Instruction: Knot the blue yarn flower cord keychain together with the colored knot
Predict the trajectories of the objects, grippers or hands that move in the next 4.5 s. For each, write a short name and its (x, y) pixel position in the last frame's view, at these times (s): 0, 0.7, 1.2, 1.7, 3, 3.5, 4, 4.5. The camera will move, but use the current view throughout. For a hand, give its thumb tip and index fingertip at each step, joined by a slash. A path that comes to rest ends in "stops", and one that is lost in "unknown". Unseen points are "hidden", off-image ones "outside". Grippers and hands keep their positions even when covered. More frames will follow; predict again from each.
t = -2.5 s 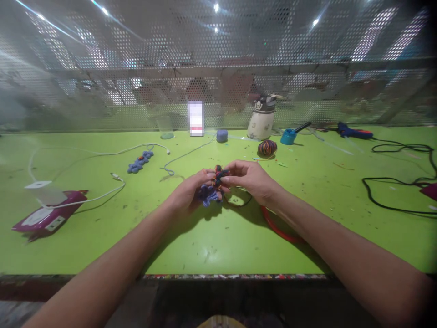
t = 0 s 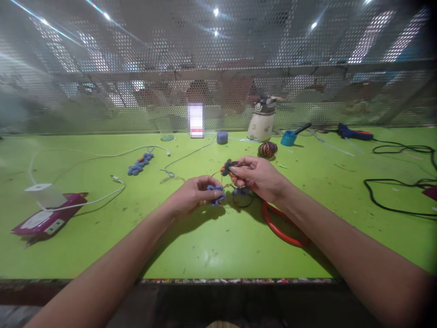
blue yarn flower: (216, 195) (216, 197) (213, 195) (211, 194) (206, 192) (212, 192) (206, 196) (201, 196)
multicolored knot with cord: (228, 168) (227, 170) (223, 171) (223, 171) (221, 175) (223, 170) (220, 174) (217, 176)
left hand: (224, 194)/(221, 188) (222, 192)/(223, 188) (215, 184)/(220, 182) (220, 184)/(220, 179) (217, 179)/(215, 182) (217, 191)/(222, 177) (217, 175)/(222, 181) (212, 174)/(218, 182)
right hand: (229, 170)/(232, 169) (228, 171)/(227, 170) (228, 176)/(229, 171) (228, 176)/(226, 169) (229, 187)/(219, 169) (227, 177)/(221, 172) (224, 177)/(218, 175) (226, 191)/(215, 161)

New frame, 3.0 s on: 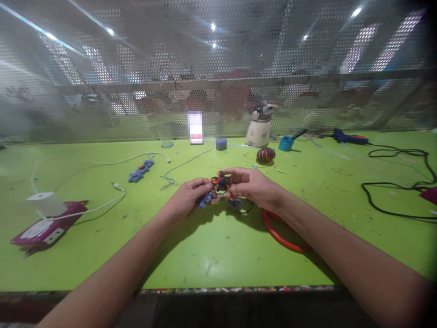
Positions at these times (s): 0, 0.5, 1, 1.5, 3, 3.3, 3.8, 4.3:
blue yarn flower: (206, 199) (212, 198) (206, 202) (201, 202) (206, 190) (207, 190) (206, 190) (204, 202)
multicolored knot with cord: (221, 181) (223, 176) (220, 180) (216, 182) (232, 192) (231, 195) (231, 195) (228, 196)
blue yarn flower: (236, 203) (237, 198) (237, 203) (233, 201) (232, 205) (243, 207) stops
left hand: (217, 185)/(215, 188) (217, 198)/(222, 183) (217, 181)/(222, 187) (211, 180)/(218, 188) (217, 198)/(217, 193) (219, 198)/(219, 191) (217, 201)/(220, 191) (215, 191)/(219, 197)
right hand: (228, 193)/(219, 175) (226, 183)/(220, 179) (224, 183)/(218, 181) (226, 197)/(214, 167) (241, 195)/(243, 197) (242, 198)/(241, 203) (239, 200)/(239, 203) (234, 200)/(233, 197)

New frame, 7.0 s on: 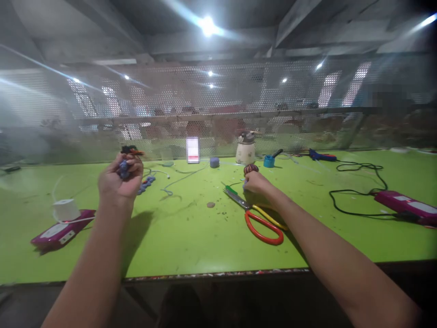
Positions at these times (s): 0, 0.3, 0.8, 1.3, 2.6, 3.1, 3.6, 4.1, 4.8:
blue yarn flower: (124, 169) (152, 175) (195, 200) (196, 201) (192, 222) (191, 217) (192, 211) (193, 211) (192, 205)
multicolored knot with cord: (130, 150) (165, 162) (210, 190) (217, 185) (212, 195) (208, 189) (203, 184) (205, 184) (199, 180)
left hand: (122, 155)/(122, 152) (157, 161)/(158, 159) (208, 198)/(208, 193) (200, 203)/(208, 183) (211, 195)/(208, 207) (208, 194)/(213, 197) (204, 189)/(207, 190) (206, 190)/(209, 194) (199, 184)/(200, 195)
right hand: (242, 184)/(244, 181) (239, 186)/(233, 178) (207, 201)/(200, 186) (212, 196)/(209, 186) (211, 206)/(202, 192) (218, 196)/(208, 182) (221, 178)/(223, 183) (204, 196)/(207, 194) (218, 180)/(216, 179)

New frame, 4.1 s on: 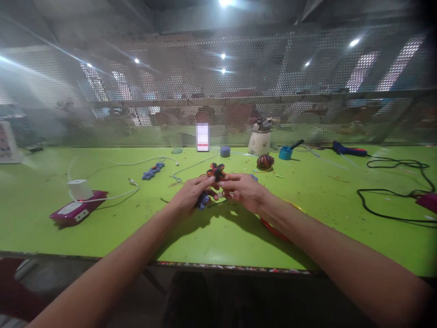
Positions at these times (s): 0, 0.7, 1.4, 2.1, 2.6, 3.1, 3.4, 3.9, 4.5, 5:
blue yarn flower: (203, 200) (202, 194) (197, 196) (197, 192) (200, 195) (197, 191) (193, 191) (195, 192) (208, 204) (211, 204)
multicolored knot with cord: (217, 172) (211, 168) (206, 169) (202, 171) (206, 167) (200, 167) (194, 166) (196, 168) (219, 177) (222, 180)
left hand: (218, 178)/(221, 183) (210, 172)/(211, 184) (205, 173)/(201, 186) (202, 174)/(199, 186) (207, 172)/(204, 187) (201, 172)/(200, 184) (196, 172)/(195, 181) (197, 171)/(196, 182) (213, 177)/(219, 188) (218, 188)/(221, 191)
right hand: (216, 185)/(219, 183) (233, 169)/(230, 168) (207, 206)/(211, 210) (211, 195)/(203, 201) (219, 174)/(222, 174) (207, 211)/(210, 218) (211, 240)/(217, 248) (227, 218)/(223, 220) (218, 180)/(219, 180) (221, 178)/(222, 184)

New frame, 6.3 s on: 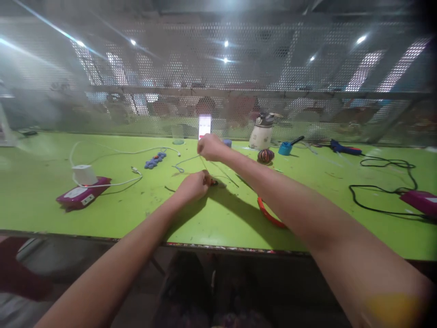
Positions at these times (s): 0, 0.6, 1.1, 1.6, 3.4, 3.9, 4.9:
blue yarn flower: hidden hidden (198, 187) (198, 188) (200, 182) (202, 183) (212, 181)
left hand: (208, 186)/(210, 185) (205, 182)/(210, 177) (205, 178)/(204, 182) (204, 177)/(203, 181) (208, 168)/(215, 172) (208, 166)/(214, 167) (214, 182)/(217, 178)
right hand: (199, 158)/(198, 157) (195, 169)/(191, 166) (211, 177)/(206, 181) (206, 181)/(205, 184) unknown

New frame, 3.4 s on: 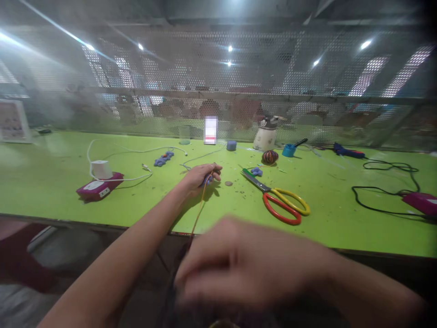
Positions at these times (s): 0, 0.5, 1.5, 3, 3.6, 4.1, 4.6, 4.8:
blue yarn flower: (208, 179) (209, 180) (218, 179) (203, 203) (201, 216) (199, 212) (207, 219) (208, 215)
multicolored knot with cord: (215, 173) hidden hidden (216, 185) (213, 196) (216, 194) stops
left hand: (216, 166)/(222, 170) (216, 164)/(221, 166) (221, 180)/(224, 176) (215, 198)/(217, 194) (213, 212)/(211, 206) (206, 213)/(205, 216) (213, 204)/(209, 210) (208, 190)/(205, 196)

